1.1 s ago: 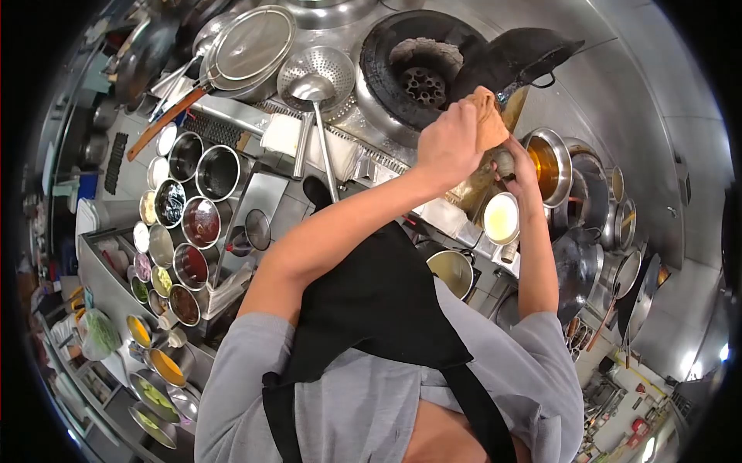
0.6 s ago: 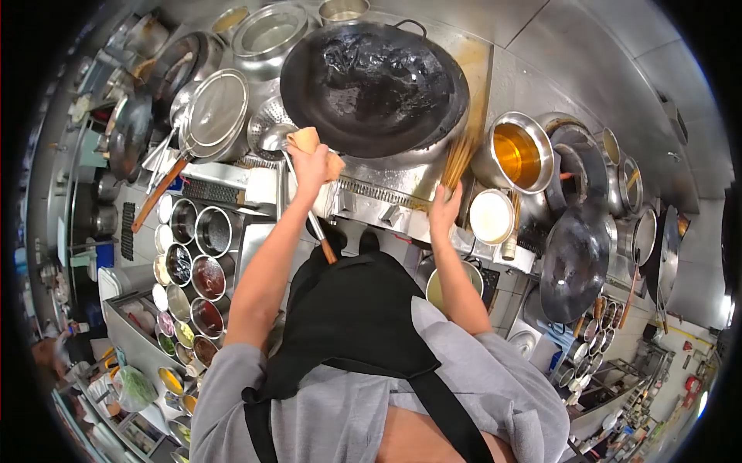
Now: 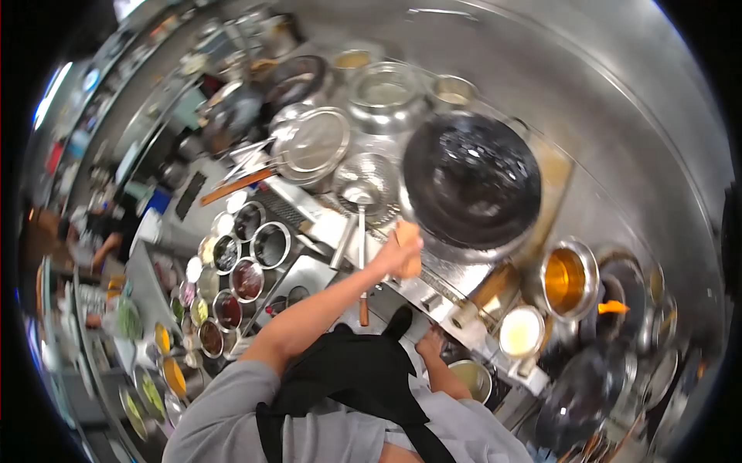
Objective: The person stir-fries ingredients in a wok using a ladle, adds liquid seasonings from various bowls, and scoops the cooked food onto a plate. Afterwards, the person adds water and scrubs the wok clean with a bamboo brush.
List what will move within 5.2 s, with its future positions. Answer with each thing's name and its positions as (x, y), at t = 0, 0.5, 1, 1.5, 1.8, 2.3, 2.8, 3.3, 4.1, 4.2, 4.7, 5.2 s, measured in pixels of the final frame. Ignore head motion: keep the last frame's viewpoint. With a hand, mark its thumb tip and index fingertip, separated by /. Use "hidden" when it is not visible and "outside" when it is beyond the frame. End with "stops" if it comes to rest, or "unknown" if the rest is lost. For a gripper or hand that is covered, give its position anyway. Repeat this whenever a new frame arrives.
orange cloth: (408, 249) (200, 355) outside outside stops
left hand: (420, 241)/(401, 230) (195, 351)/(189, 347) unknown
right hand: (423, 340)/(435, 325) (384, 312)/(387, 303) (322, 326)/(323, 320) (253, 355)/(257, 352) (245, 395)/(249, 395) (249, 379)/(258, 380) (262, 376)/(272, 380) (275, 393)/(276, 387) unknown

